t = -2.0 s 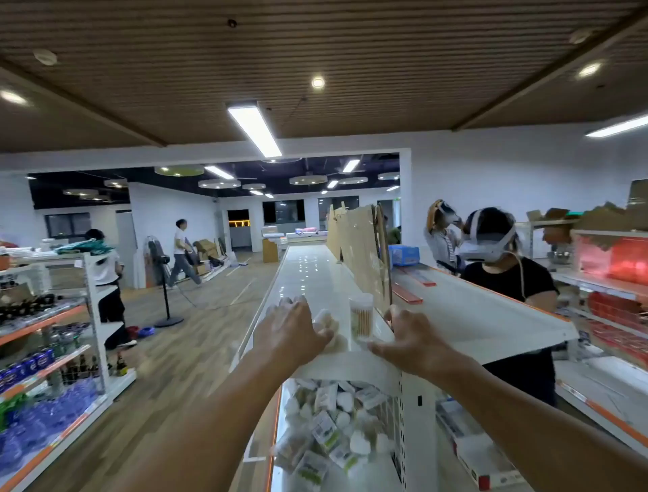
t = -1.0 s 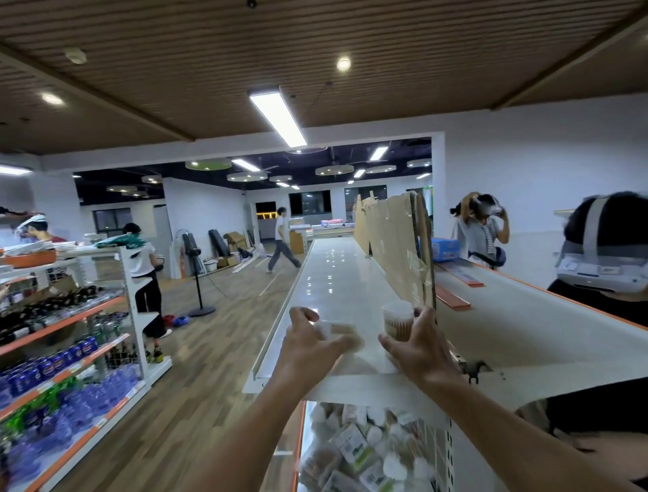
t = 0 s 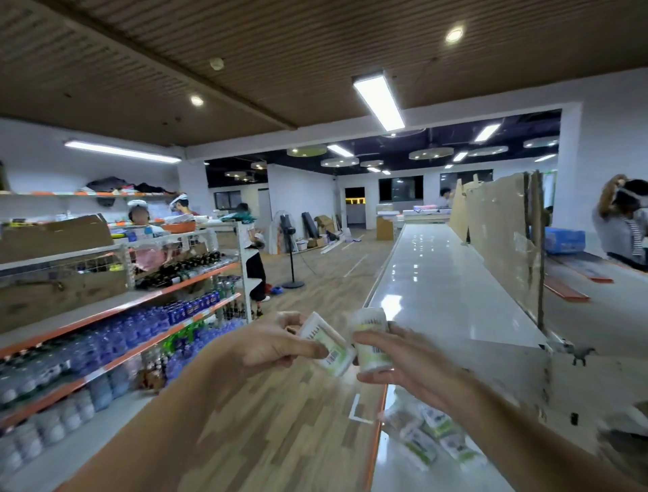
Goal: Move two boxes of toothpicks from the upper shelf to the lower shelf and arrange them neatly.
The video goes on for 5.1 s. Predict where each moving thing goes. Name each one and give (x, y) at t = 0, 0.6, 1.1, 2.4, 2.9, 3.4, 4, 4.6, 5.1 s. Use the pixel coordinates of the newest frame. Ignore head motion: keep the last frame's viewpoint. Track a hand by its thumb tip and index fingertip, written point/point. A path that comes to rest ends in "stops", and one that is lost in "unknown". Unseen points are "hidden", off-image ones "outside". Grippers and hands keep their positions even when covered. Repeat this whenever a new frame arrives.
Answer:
heart-shaped clear toothpick box: (326, 344) (244, 342) (254, 287) (321, 245) (338, 239) (358, 233) (378, 238) (399, 245) (415, 252)
heart-shaped clear toothpick box: (371, 339) (282, 344) (277, 293) (334, 247) (348, 240) (369, 236) (389, 239) (402, 247) (415, 254)
left hand: (327, 354)/(321, 333) (246, 342)/(241, 319) (255, 282)/(255, 278) (321, 244)/(321, 241) (338, 238)/(338, 235) (358, 232)/(359, 230) (381, 239)/(387, 239) (406, 249)/(410, 249) (422, 259)/(424, 256)
right hand: (352, 340)/(355, 330) (266, 342)/(273, 334) (267, 293)/(273, 292) (328, 249)/(331, 248) (344, 240)/(346, 240) (365, 236)/(370, 237) (388, 240)/(393, 242) (409, 253)/(410, 250) (420, 260)/(424, 258)

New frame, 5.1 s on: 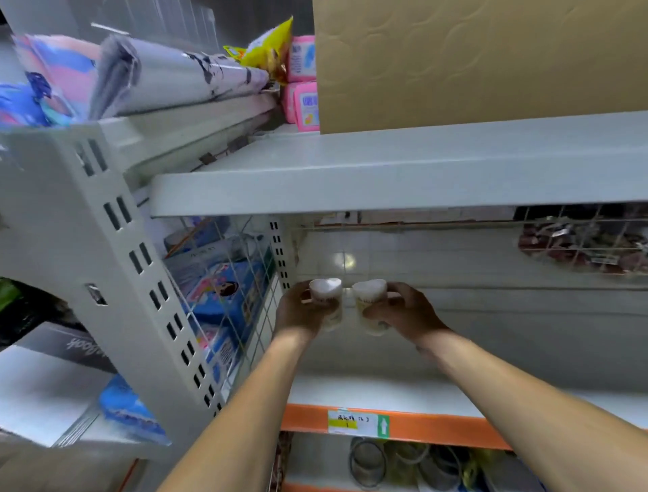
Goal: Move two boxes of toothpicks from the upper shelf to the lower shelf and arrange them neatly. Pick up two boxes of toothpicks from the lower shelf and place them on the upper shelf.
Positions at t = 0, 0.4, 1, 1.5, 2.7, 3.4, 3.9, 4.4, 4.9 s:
heart-shaped clear toothpick box: (326, 302) (318, 307) (313, 299) (313, 298) (376, 304) hidden hidden hidden hidden
heart-shaped clear toothpick box: (372, 305) (356, 299) (341, 293) (339, 292) (402, 304) hidden hidden hidden hidden
left hand: (334, 307)/(330, 290) (327, 300)/(314, 285) (324, 291)/(308, 274) (326, 300)/(301, 277) outside outside outside outside outside
right hand: (364, 311)/(371, 288) (348, 305)/(360, 282) (333, 296)/(349, 274) (334, 302)/(356, 273) outside unknown

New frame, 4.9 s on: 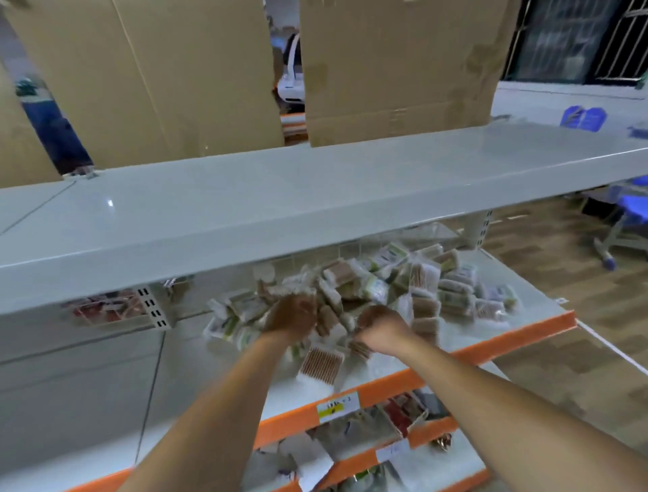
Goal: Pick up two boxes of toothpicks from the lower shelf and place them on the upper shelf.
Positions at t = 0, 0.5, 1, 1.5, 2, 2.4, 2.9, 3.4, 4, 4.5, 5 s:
heart-shaped clear toothpick box: hidden (308, 302) (306, 302) (312, 295) (278, 307) (247, 317) (220, 333) (168, 372) outside outside outside
heart-shaped clear toothpick box: hidden hidden (329, 318) (341, 311) (333, 301) (306, 311) (288, 314) (237, 335) (15, 463) outside outside
left hand: (310, 311)/(313, 315) (300, 305)/(298, 311) (317, 315)/(309, 306) (325, 307)/(308, 293) (276, 291)/(275, 284) (245, 290)/(262, 295) (224, 306)/(242, 318) (180, 350)/(176, 344) outside outside outside
right hand: (356, 332)/(365, 340) (327, 304)/(341, 332) (324, 307)/(334, 313) (343, 297)/(349, 303) (342, 283)/(335, 284) (300, 289)/(297, 294) (277, 315)/(272, 311) (212, 339)/(211, 339) outside outside outside

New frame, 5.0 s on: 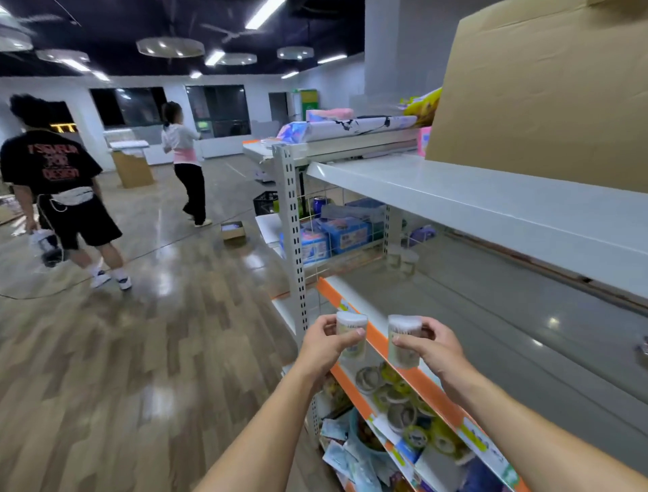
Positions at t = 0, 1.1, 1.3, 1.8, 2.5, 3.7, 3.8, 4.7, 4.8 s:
heart-shaped clear toothpick box: (351, 335) (381, 273) (385, 270) (388, 270) (393, 270) (388, 268) stops
heart-shaped clear toothpick box: (404, 340) (399, 281) (400, 277) (397, 271) (402, 273) (395, 267) stops
left hand: (363, 333)/(348, 320) (374, 263)/(371, 258) (376, 258)/(377, 254) (378, 259)/(379, 248) (383, 258)/(380, 249) (371, 268)/(366, 260) (370, 267)/(366, 258) (412, 302)/(412, 304) (427, 312)/(422, 314)
right hand: (396, 343)/(402, 325) (386, 276)/(399, 268) (385, 274)/(400, 266) (382, 266)/(398, 262) (387, 269)/(405, 266) (385, 260)/(402, 265) (385, 258)/(401, 262) (433, 309)/(434, 320) (450, 321)/(453, 334)

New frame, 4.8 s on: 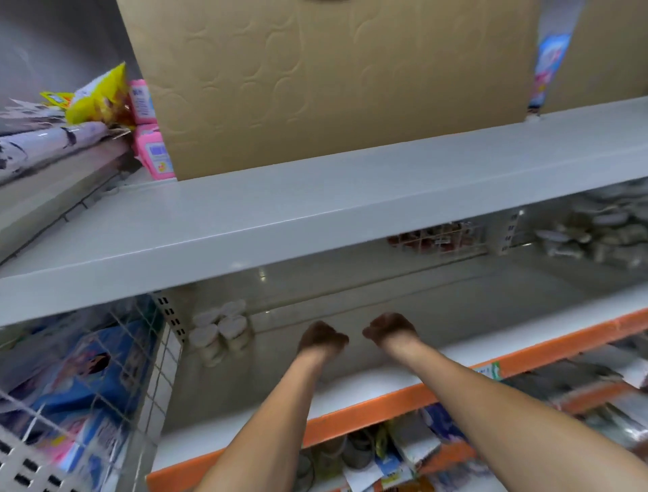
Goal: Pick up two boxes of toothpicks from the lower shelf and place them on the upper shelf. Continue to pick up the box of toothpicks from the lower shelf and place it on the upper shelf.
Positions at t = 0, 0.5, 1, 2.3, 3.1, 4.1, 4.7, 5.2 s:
left hand: (347, 337)/(341, 344) (506, 323)/(511, 323) outside outside outside outside/(629, 222) outside outside
right hand: (366, 324)/(370, 332) (533, 329)/(540, 339) outside outside outside outside outside outside

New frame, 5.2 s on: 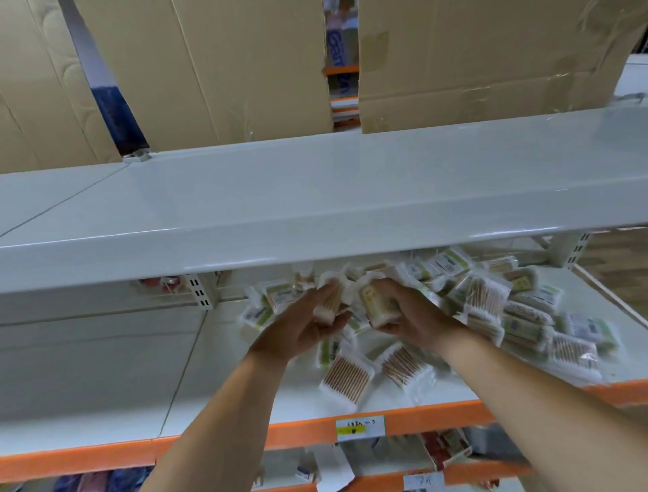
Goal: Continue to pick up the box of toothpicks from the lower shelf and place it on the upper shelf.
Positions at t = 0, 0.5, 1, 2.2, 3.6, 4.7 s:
heart-shaped clear toothpick box: (328, 299) (321, 313) (304, 319) outside outside outside
heart-shaped clear toothpick box: (378, 300) (371, 303) (352, 313) (14, 429) outside outside
left hand: (340, 286)/(345, 289) (327, 295)/(336, 295) (306, 305)/(312, 304) outside outside outside
right hand: (370, 284)/(361, 289) (361, 293)/(362, 293) (339, 308)/(340, 302) outside/(6, 422) outside outside

